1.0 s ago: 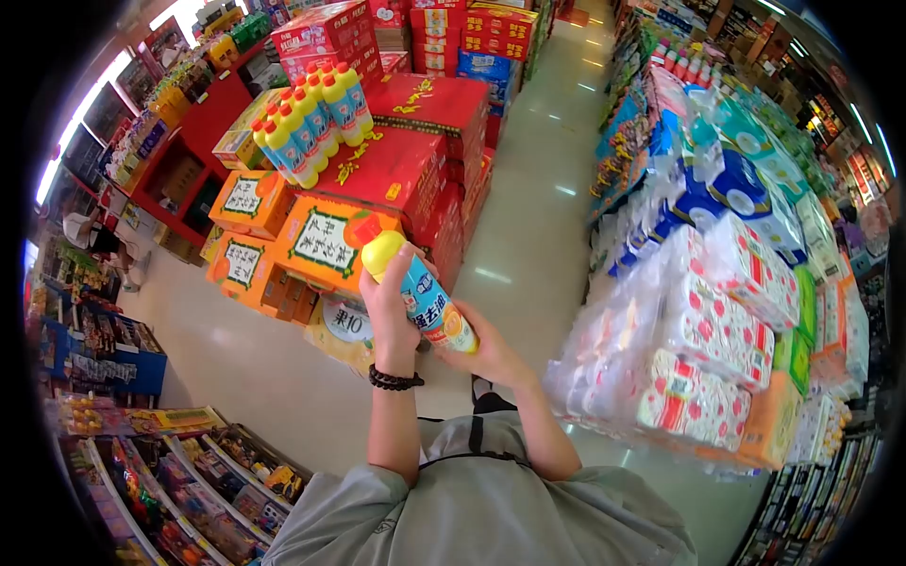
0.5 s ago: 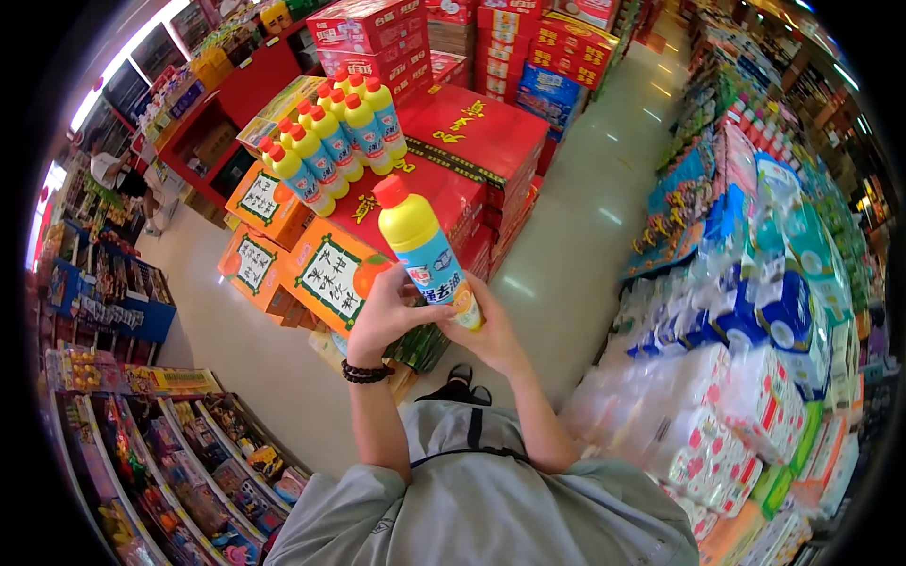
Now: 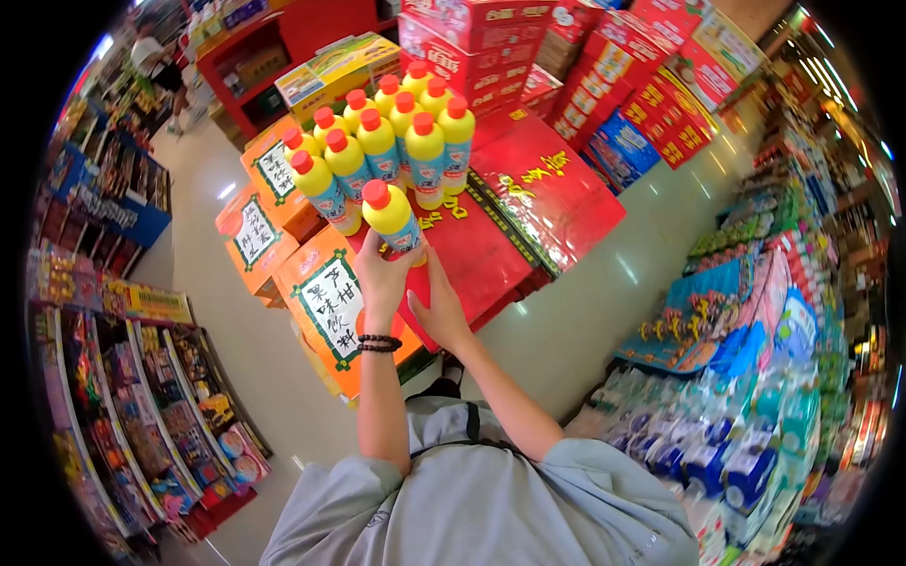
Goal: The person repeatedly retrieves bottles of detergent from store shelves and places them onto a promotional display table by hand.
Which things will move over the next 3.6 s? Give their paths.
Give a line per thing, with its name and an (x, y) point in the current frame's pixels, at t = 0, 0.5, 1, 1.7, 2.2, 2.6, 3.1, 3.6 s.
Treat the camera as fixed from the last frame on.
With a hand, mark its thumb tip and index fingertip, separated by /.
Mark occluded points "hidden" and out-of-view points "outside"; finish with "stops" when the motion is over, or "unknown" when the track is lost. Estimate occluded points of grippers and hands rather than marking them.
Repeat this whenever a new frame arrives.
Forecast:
yellow detergent bottle with red cap and blue label: (395, 224) (399, 182) (393, 178) (396, 179) (396, 179) (396, 179) hidden hidden
left hand: (420, 245)/(399, 225) (418, 213)/(392, 200) (415, 208)/(397, 204) (374, 277)/(364, 267) (277, 518)/(268, 511) outside outside outside
right hand: (411, 294)/(434, 246) (412, 252)/(429, 210) (421, 248)/(423, 215) (388, 277)/(385, 272) (302, 513)/(287, 508) outside outside outside

